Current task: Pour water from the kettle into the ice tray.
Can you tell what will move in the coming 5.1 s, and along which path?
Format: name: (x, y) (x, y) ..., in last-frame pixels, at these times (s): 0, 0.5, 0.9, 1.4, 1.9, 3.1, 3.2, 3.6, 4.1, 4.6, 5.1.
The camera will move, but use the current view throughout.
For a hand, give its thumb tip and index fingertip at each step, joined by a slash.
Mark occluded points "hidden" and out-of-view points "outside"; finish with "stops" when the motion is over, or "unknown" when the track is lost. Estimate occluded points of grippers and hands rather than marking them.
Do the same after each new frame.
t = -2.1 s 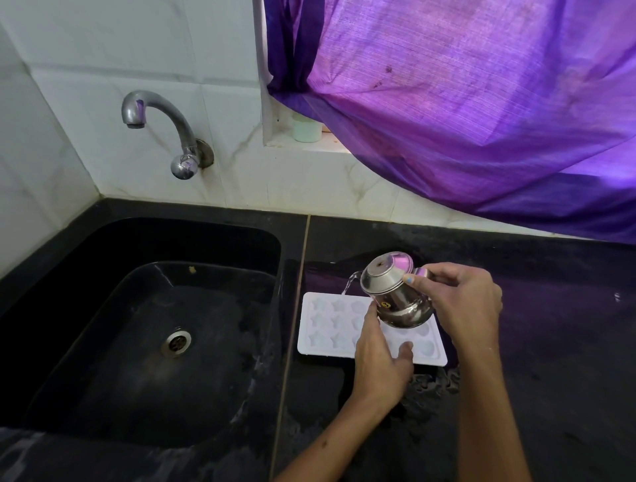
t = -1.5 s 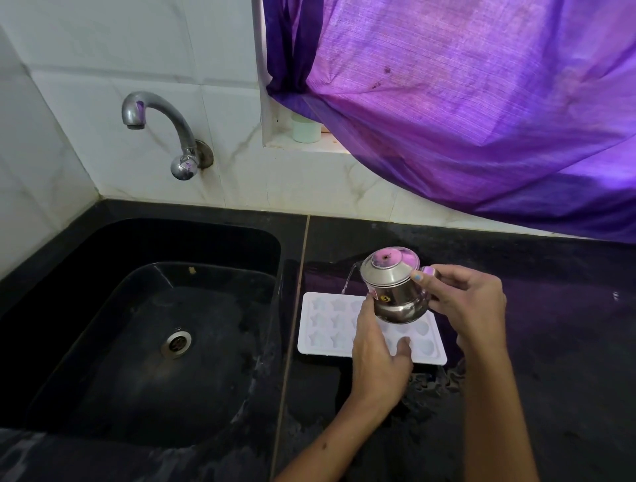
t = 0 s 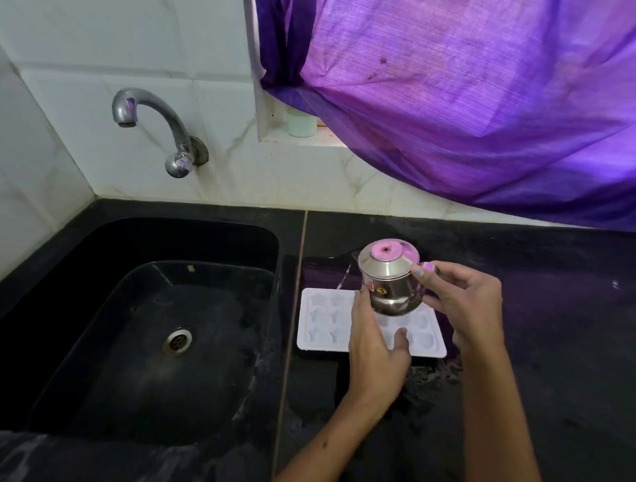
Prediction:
small steel kettle: (392, 277) (479, 298) (495, 318) (492, 321) (494, 318) (473, 317) (472, 316) (454, 305) (450, 309) (447, 307) (432, 300)
left hand: (405, 329)/(372, 279) (488, 362)/(464, 301) (513, 384)/(493, 327) (512, 387)/(490, 332) (496, 379)/(491, 329) (483, 377)/(476, 330) (475, 377)/(470, 327) (462, 368)/(446, 312) (459, 370)/(442, 317) (456, 366)/(435, 313) (442, 356)/(414, 305)
right hand: (411, 269)/(419, 264) (502, 291)/(518, 291) (508, 300)/(518, 298) (506, 303)/(516, 298) (512, 304)/(525, 301) (488, 300)/(498, 298) (487, 301)/(497, 302) (471, 290)/(480, 286) (465, 291)/(473, 285) (462, 291)/(472, 286) (448, 286)/(460, 284)

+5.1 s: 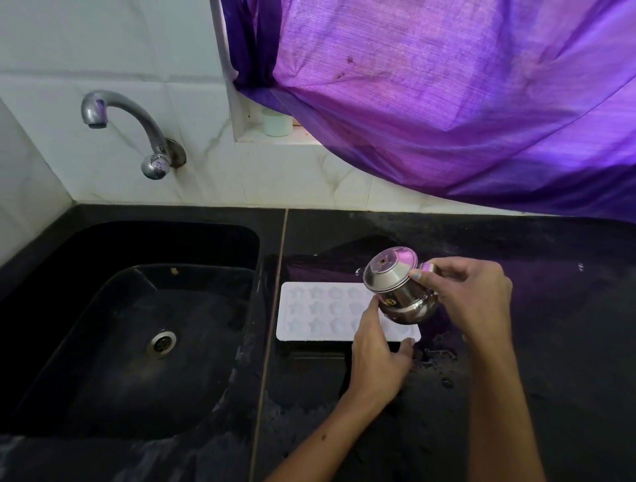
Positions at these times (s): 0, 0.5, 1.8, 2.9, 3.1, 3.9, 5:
small steel kettle: (399, 284) (392, 285) (371, 286) (358, 269) (349, 271) (343, 280) (449, 297)
left hand: (412, 338)/(386, 291) (407, 339)/(385, 293) (388, 339)/(366, 294) (378, 325)/(339, 277) (372, 326)/(332, 279) (369, 334)/(335, 287) (471, 370)/(447, 312)
right hand: (412, 269)/(421, 265) (401, 268)/(409, 264) (379, 266)/(385, 261) (372, 254)/(381, 254) (359, 255)/(368, 251) (344, 261)/(351, 258) (466, 287)/(480, 282)

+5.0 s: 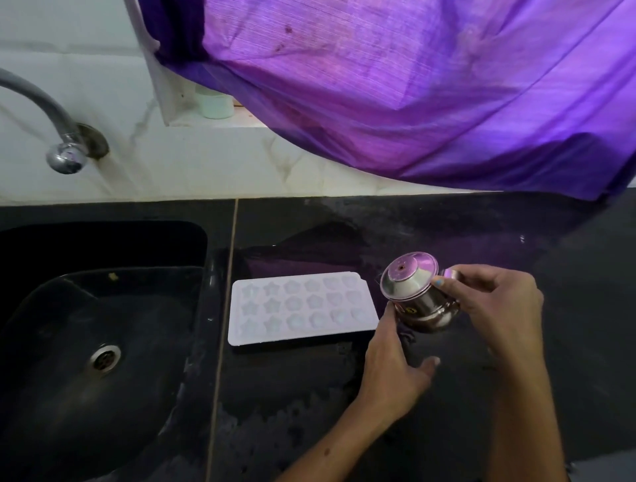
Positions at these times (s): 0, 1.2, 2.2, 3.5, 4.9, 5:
small steel kettle: (417, 290) (433, 301) (408, 293) (389, 292) (371, 286) (368, 289)
left hand: (441, 362)/(416, 304) (453, 370)/(426, 310) (427, 359)/(402, 310) (409, 354)/(382, 307) (390, 345)/(360, 297) (388, 346)/(362, 301)
right hand: (434, 279)/(447, 274) (446, 290)/(455, 280) (419, 279)/(428, 270) (396, 275)/(404, 270) (378, 271)/(388, 266) (375, 275)/(382, 268)

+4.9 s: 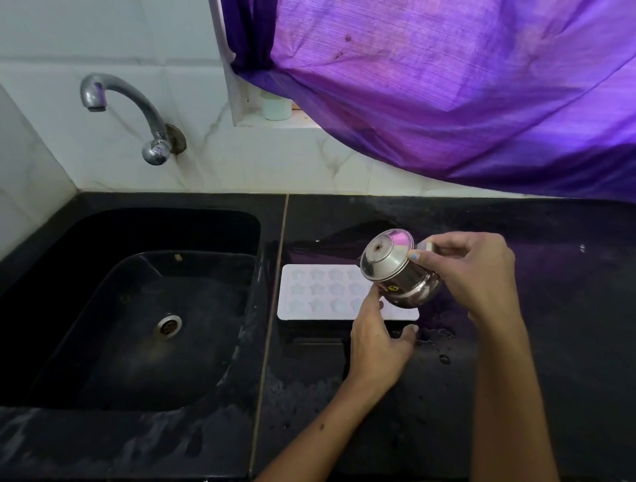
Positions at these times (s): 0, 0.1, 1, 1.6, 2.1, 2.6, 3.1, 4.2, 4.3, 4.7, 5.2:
small steel kettle: (399, 267) (396, 270) (391, 273) (396, 266) (380, 262) (375, 266) (372, 267) (352, 260) (351, 261) (349, 263) (345, 263)
left hand: (416, 326)/(389, 279) (414, 326)/(390, 283) (412, 327)/(388, 288) (408, 320)/(377, 276) (399, 319)/(369, 274) (397, 322)/(368, 281) (395, 323)/(367, 284) (376, 315)/(343, 274) (374, 316)/(342, 277) stops
right hand: (407, 251)/(417, 246) (403, 254)/(411, 248) (394, 257)/(404, 252) (408, 251)/(417, 242) (389, 247)/(399, 241) (379, 249)/(386, 248) (373, 251)/(381, 246) (356, 242)/(364, 241) (352, 244)/(359, 242) (349, 246)/(354, 242) (345, 246)/(349, 241)

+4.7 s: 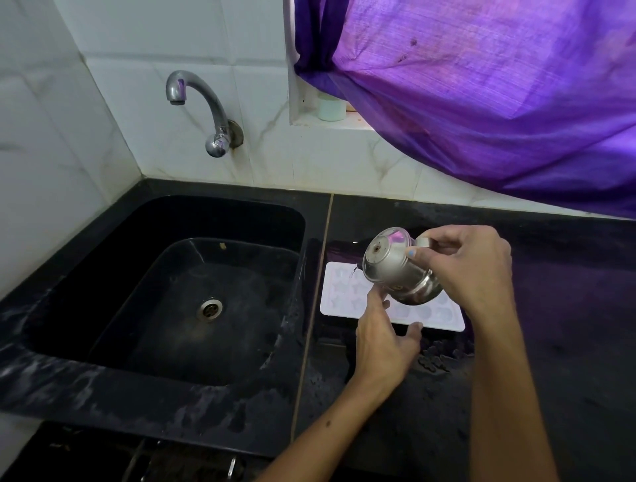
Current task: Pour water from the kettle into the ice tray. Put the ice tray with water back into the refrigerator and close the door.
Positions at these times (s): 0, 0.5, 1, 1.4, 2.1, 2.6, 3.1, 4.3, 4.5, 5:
small steel kettle: (400, 265) (397, 265) (401, 252) (388, 248) (386, 219) (386, 208) stops
white ice tray: (391, 296) (391, 296) (391, 296) (391, 296) (391, 296) (391, 296) (391, 296) (381, 293) (355, 290) (190, 402)
left hand: (421, 323)/(390, 282) (417, 323)/(387, 282) (378, 284)/(374, 258) (352, 235)/(360, 231) (371, 205)/(371, 207) (375, 189)/(374, 197) (356, 198)/(347, 200) (320, 288)/(323, 279) (288, 296)/(290, 286) outside/(60, 470)
right hand: (407, 247)/(413, 244) (402, 247)/(408, 243) (423, 235)/(429, 230) (418, 244)/(418, 242) (407, 213)/(408, 211) (404, 201)/(406, 200) (420, 210)/(426, 207) (431, 288)/(436, 289) (406, 276)/(409, 276) (255, 337)/(254, 330)

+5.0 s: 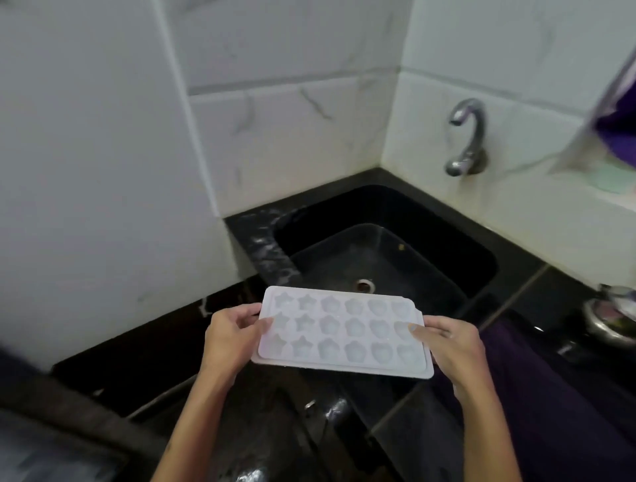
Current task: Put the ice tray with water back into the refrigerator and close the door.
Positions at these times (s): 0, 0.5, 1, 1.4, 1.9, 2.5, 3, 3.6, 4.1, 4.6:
white ice tray: (343, 331) (118, 393) outside outside hidden hidden hidden hidden hidden hidden
left hand: (269, 319)/(271, 306) outside outside unknown
right hand: (406, 327)/(408, 322) (203, 334)/(199, 325) outside outside unknown

